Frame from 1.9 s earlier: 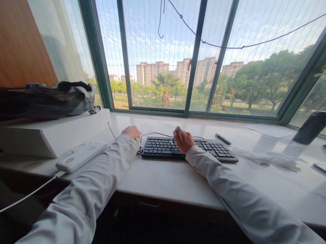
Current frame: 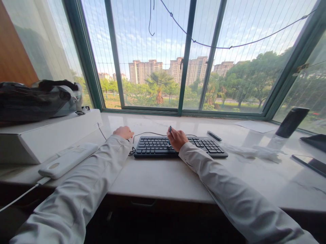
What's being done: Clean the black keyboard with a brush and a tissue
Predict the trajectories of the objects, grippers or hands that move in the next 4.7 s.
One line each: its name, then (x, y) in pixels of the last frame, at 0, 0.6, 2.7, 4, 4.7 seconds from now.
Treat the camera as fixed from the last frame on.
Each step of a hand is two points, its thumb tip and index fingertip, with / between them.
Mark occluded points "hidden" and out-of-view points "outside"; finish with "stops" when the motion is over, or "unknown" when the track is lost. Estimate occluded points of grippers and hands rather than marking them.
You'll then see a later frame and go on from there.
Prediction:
small blue and black cleaning brush: (169, 134) (178, 128) stops
right hand: (168, 132)/(168, 133) (178, 130)/(175, 124) (177, 131)/(175, 128) stops

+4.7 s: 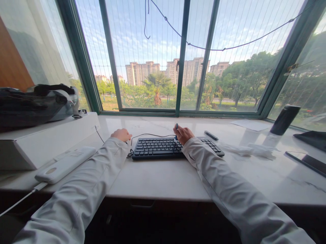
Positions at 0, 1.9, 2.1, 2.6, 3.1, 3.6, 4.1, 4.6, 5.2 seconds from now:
small blue and black cleaning brush: (176, 131) (180, 130) (179, 130) (185, 132) (184, 134) (184, 134) (185, 132) (187, 127) (186, 128)
right hand: (176, 132)/(173, 129) (178, 130)/(175, 130) (176, 129)/(175, 133) (182, 132)/(182, 135) (180, 133)/(180, 137) (178, 133)/(181, 138) (180, 130)/(182, 136) (182, 124)/(184, 130) (183, 128)/(182, 131)

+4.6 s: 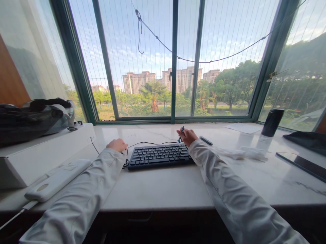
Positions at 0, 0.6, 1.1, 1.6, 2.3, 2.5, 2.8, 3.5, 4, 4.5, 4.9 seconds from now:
small blue and black cleaning brush: (181, 134) (180, 134) (180, 136) (180, 137) (180, 140) (180, 140) (180, 136) (160, 144) (162, 144) (165, 142) (160, 143)
right hand: (177, 131)/(178, 137) (178, 135)/(178, 137) (177, 136)/(177, 140) (177, 138)/(177, 141) (178, 142)/(175, 142) (178, 141)/(176, 143) (177, 136)/(175, 137) (157, 144)/(157, 148) (159, 144)/(159, 148) (162, 141)/(163, 145) (157, 143)/(157, 145)

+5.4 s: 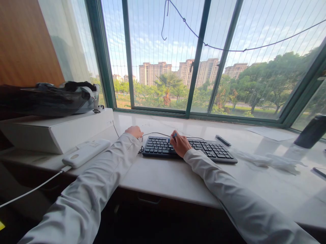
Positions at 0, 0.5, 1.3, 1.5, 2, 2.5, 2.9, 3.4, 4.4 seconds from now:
small blue and black cleaning brush: (173, 138) (172, 139) (173, 138) (175, 138) (175, 139) (178, 134) (178, 134) (178, 133) (177, 136)
right hand: (172, 138)/(170, 138) (170, 138)/(169, 139) (171, 136)/(172, 141) (172, 136)/(173, 141) (171, 136)/(172, 142) (175, 132)/(176, 136) (174, 133)/(175, 137) (174, 134)/(175, 137) (173, 137)/(171, 136)

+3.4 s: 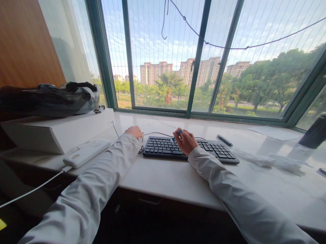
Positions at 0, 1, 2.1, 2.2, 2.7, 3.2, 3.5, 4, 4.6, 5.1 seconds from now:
small blue and black cleaning brush: (179, 134) (178, 137) (178, 135) (177, 135) (168, 131) (157, 131) (167, 131) (176, 132) (173, 131) (170, 133)
left hand: (143, 135)/(141, 137) (144, 135)/(141, 137) (144, 134)/(141, 136) (145, 132)/(142, 135) (148, 129)/(144, 134) (146, 131)/(144, 132) stops
right hand: (175, 134)/(175, 137) (174, 137)/(172, 137) (175, 136)/(173, 135) (175, 135)/(174, 135) (166, 132)/(165, 131) (155, 131)/(154, 131) (164, 132)/(164, 133) (173, 133)/(173, 133) (171, 132)/(170, 132) (168, 134)/(168, 135)

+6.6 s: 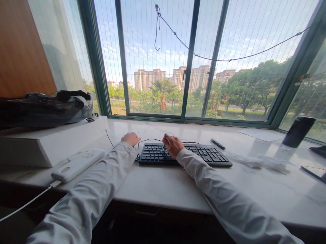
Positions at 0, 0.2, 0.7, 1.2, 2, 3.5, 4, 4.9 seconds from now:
small blue and black cleaning brush: (166, 141) (166, 141) (165, 141) (165, 139) (159, 145) (157, 146) (155, 152) (154, 150)
right hand: (163, 140)/(163, 142) (163, 140)/(163, 142) (163, 141)/(162, 142) (162, 139)/(161, 141) (156, 145)/(156, 146) (154, 146)/(154, 148) (151, 150)/(152, 154) (150, 148)/(151, 150)

